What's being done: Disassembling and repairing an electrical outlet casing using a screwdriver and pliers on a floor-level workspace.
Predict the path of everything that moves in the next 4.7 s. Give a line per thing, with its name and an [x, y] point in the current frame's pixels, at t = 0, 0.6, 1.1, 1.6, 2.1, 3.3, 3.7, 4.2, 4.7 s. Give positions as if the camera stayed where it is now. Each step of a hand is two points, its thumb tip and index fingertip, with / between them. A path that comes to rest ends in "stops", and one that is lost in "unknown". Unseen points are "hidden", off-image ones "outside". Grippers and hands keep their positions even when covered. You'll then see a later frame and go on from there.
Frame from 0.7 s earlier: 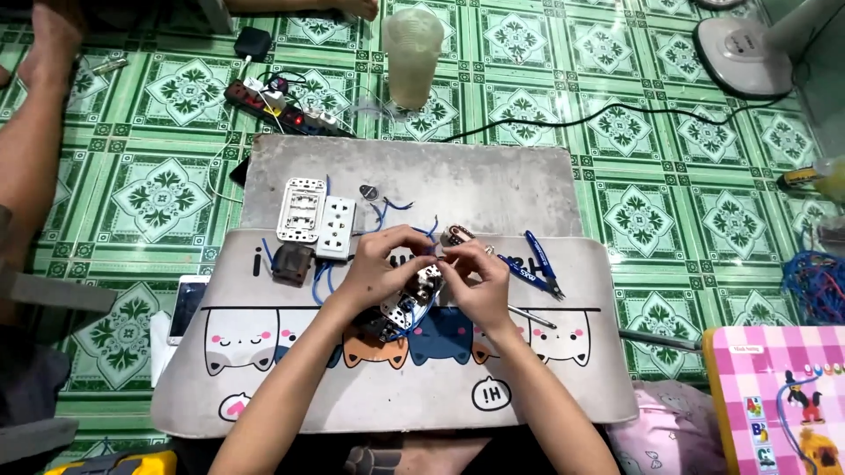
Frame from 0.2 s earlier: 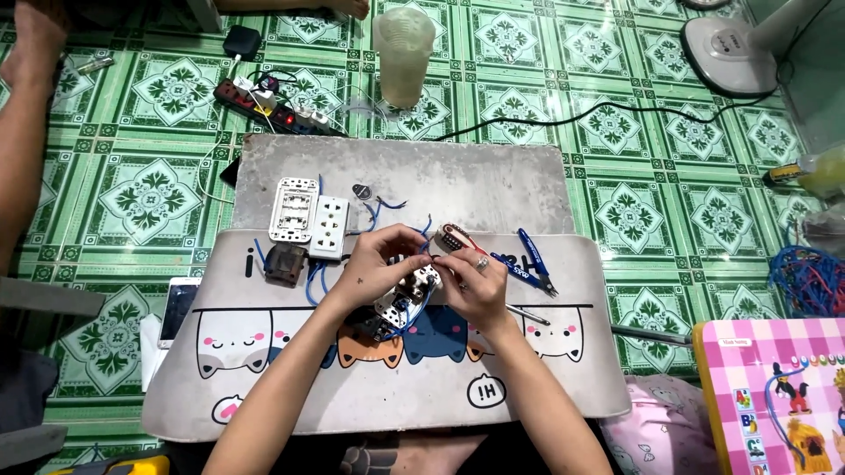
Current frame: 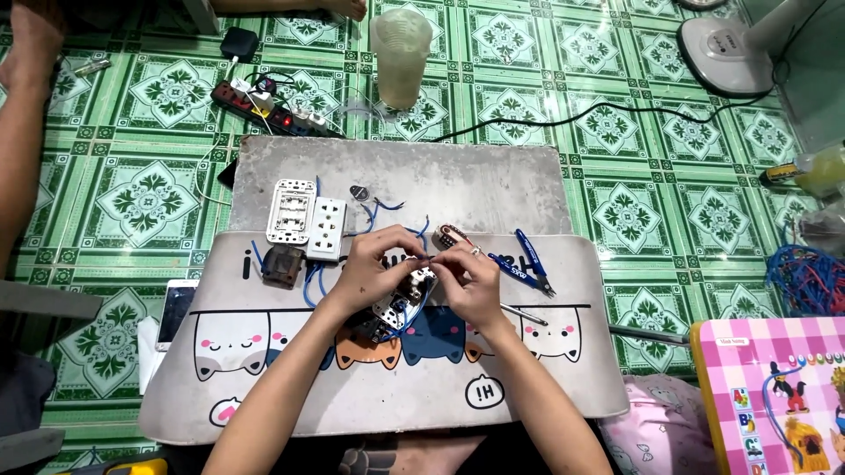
left hand: [428, 260]/[429, 255] [428, 260]/[424, 243] [431, 262]/[426, 244] [431, 261]/[426, 248] [430, 260]/[427, 248] [428, 263]/[429, 243] [429, 258]/[431, 248] [427, 258]/[429, 241] [424, 251]/[428, 236]
right hand: [431, 260]/[430, 263] [434, 258]/[432, 257] [433, 259]/[431, 260] [433, 259]/[431, 260] [433, 259]/[430, 260] [434, 259]/[431, 260] [433, 262]/[430, 262] [430, 259]/[430, 261] [423, 271]/[438, 239]

